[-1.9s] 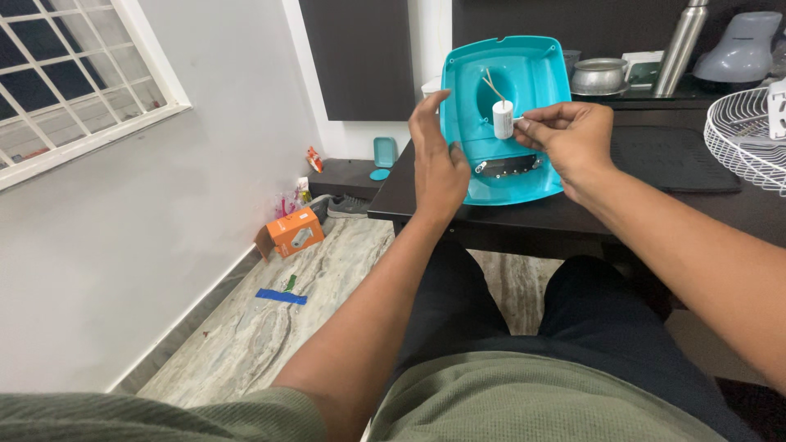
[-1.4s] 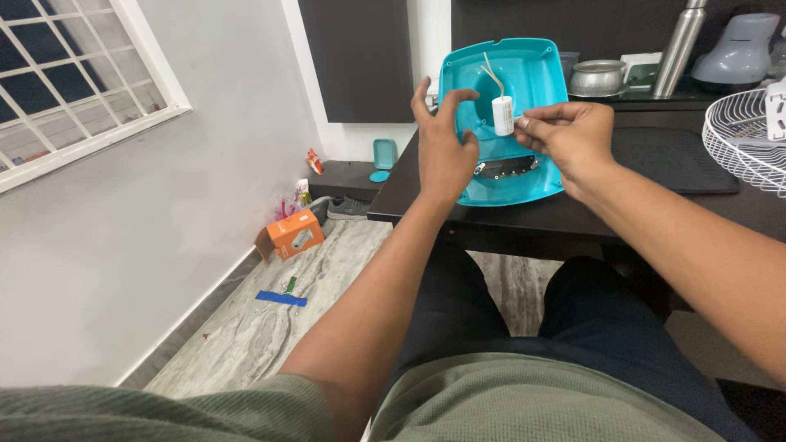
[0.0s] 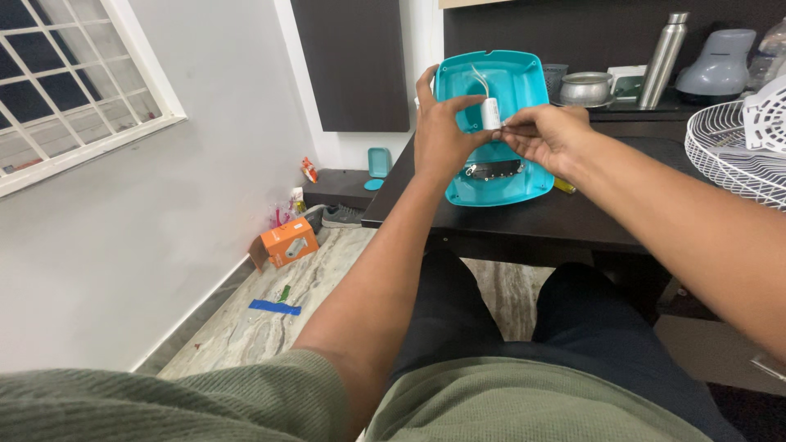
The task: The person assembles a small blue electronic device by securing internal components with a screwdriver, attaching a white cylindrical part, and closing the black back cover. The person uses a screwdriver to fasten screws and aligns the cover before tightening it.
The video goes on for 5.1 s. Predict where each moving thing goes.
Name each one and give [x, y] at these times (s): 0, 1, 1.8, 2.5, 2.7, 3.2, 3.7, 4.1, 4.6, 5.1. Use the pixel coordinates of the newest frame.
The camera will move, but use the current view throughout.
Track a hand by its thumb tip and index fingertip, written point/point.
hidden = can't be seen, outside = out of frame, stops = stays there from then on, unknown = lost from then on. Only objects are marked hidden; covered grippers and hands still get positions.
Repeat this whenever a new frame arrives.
yellow screwdriver: [564, 185] [564, 185] [577, 161] [582, 85] [560, 100] [551, 107] [548, 107] [549, 106] [546, 113] [546, 119]
right hand: [512, 119]/[511, 123] [574, 113]/[574, 115] [593, 153]/[590, 149] [583, 95]/[580, 82] [566, 107]/[560, 92] [554, 113]/[547, 101] [545, 115]/[541, 102] [549, 113]/[547, 100] [534, 108]/[557, 102] [529, 132]/[550, 118]

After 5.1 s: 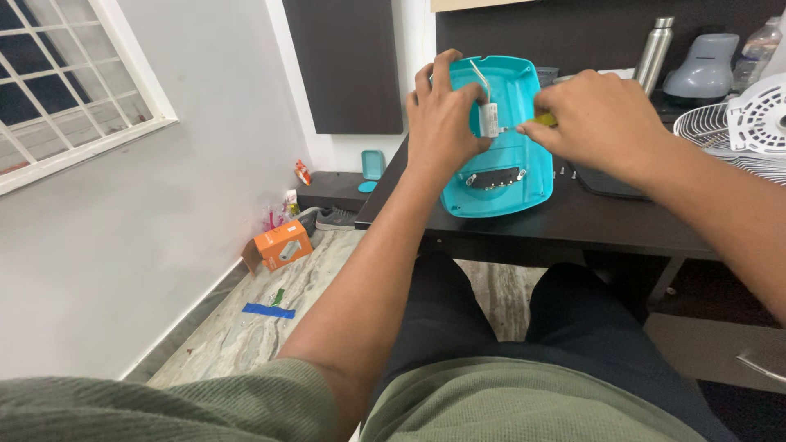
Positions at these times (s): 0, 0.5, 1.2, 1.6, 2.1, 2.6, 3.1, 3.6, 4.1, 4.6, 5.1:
yellow screwdriver: [543, 120] [556, 112] [551, 116] [546, 117] [532, 123] [538, 114] [534, 113] [537, 111] [531, 121] stops
right hand: [526, 133]/[546, 119] [535, 124]/[546, 110] [531, 124]/[539, 116] [527, 123]/[537, 115] [523, 135]/[528, 115] [533, 125]/[552, 106] [530, 131]/[534, 105] [524, 129]/[545, 105] [521, 131]/[550, 122] [522, 129]/[550, 137] [520, 119]/[539, 118]

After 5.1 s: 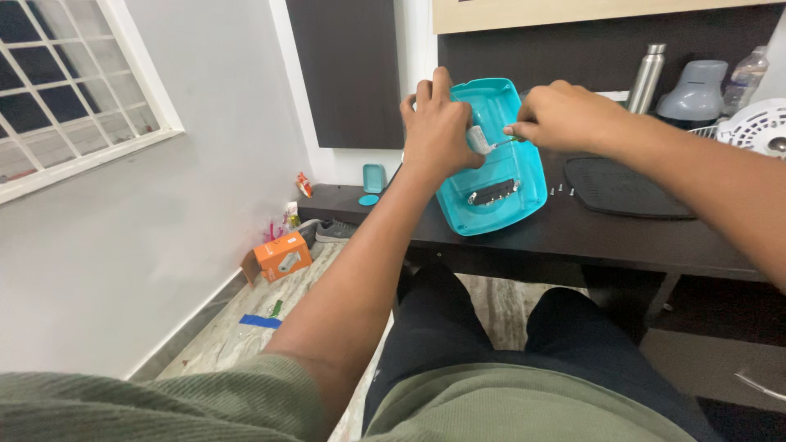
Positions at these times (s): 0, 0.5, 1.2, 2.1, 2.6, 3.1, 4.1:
left hand: [472, 163]/[464, 137] [471, 162]/[462, 136] [473, 161]/[462, 134] [477, 166]/[467, 137] [486, 105]/[457, 80] [476, 102]/[463, 84] [467, 151]/[462, 85]
right hand: [511, 136]/[530, 135] [512, 140]/[524, 126] [526, 149]/[521, 130] [533, 152]/[524, 138] [535, 154]/[528, 136] [527, 150]/[522, 140] [514, 154]/[539, 152]

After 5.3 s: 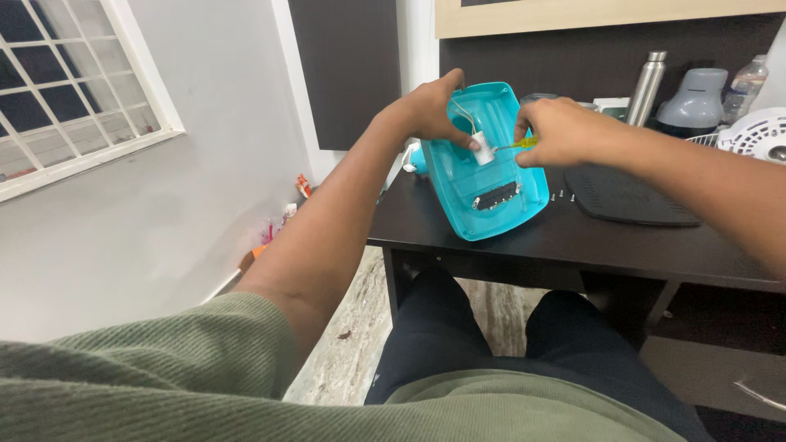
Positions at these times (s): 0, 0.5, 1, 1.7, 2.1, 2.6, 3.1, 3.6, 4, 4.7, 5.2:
teal plastic fan base housing: [486, 160] [485, 160] [484, 161] [483, 161] [482, 160] [482, 162] [486, 160] [498, 154] [474, 152] [465, 151] [464, 151]
white cylindrical capacitor with wires: [481, 149] [477, 152] [476, 157] [477, 159] [476, 158] [477, 157] [481, 156] [462, 148] stops
yellow screwdriver: [528, 142] [520, 145] [519, 143] [513, 145] [517, 145] [522, 152] [595, 166] [584, 214] [568, 219] stops
left hand: [469, 153]/[460, 90] [473, 146]/[457, 94] [467, 152]/[457, 96] [466, 153]/[456, 96] [467, 153]/[457, 93] [467, 152]/[458, 95] [472, 148]/[461, 87] [475, 146]/[418, 123] [440, 155]/[425, 141] [435, 170]/[417, 162] [435, 172]/[421, 164]
right hand: [520, 155]/[525, 139] [517, 159]/[513, 147] [511, 153]/[516, 145] [510, 146]/[519, 139] [508, 144]/[519, 159] [515, 143]/[514, 164] [607, 160]/[588, 165] [573, 224]/[571, 213] [563, 201]/[564, 195] [576, 202]/[571, 179] [565, 198]/[559, 190]

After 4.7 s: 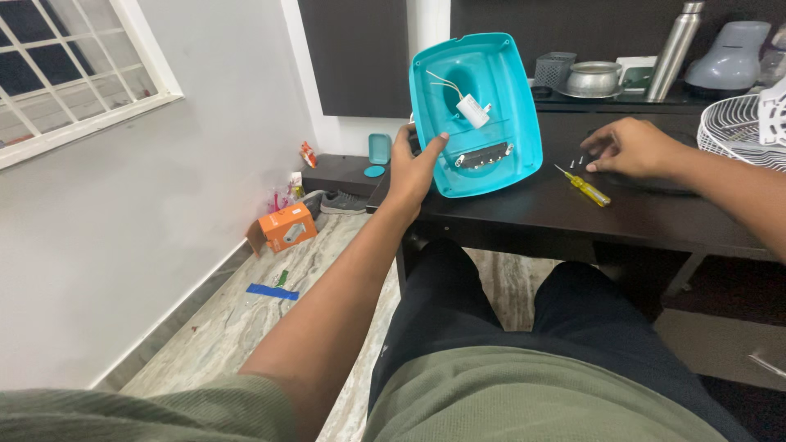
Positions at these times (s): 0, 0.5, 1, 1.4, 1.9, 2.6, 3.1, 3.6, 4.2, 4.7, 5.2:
black vented back cover: [651, 166] [651, 166] [651, 166] [651, 166] [651, 166] [651, 166] [651, 166] [651, 166] [651, 166] [643, 157] [649, 119]
right hand: [594, 169]/[589, 144] [583, 165]/[576, 157] [601, 141]/[598, 133] [616, 157]/[613, 150] [595, 155]/[591, 149] [574, 157]/[565, 153] [574, 156]/[568, 146] [577, 153]/[575, 141] [590, 143]/[602, 135] [604, 186]/[644, 172] [623, 162]/[628, 146]

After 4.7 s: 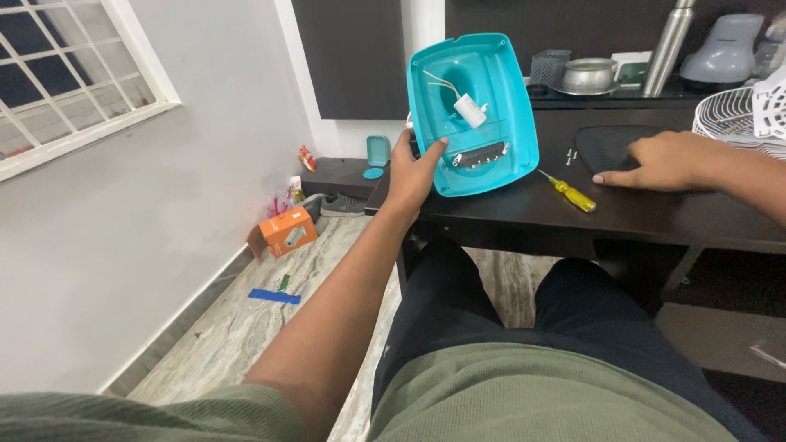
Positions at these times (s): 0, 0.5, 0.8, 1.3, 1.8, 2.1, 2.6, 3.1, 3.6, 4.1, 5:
teal plastic fan base housing: [473, 114] [474, 111] [473, 111] [472, 110] [473, 112] [484, 109] [487, 181] stops
black vented back cover: [641, 152] [643, 116] [674, 102] [589, 11] [587, 13] [558, 82] [528, 84] [486, 62] [481, 100] [488, 103] [488, 103]
left hand: [444, 140]/[427, 131] [445, 140]/[428, 131] [443, 139]/[428, 129] [437, 121]/[410, 108] [430, 116]/[416, 104] [419, 93]/[410, 83] [463, 80]/[460, 77] [435, 110]/[428, 106] [432, 141]/[426, 141] [439, 141]/[436, 153] [437, 134]/[428, 138]
right hand: [603, 182]/[643, 168] [621, 157]/[627, 141] [678, 81]/[676, 69] outside outside [595, 4]/[585, 2] [540, 8]/outside [544, 123]/[540, 116] [554, 141]/[554, 133] [556, 142]/[559, 140] [553, 149]/[553, 127]

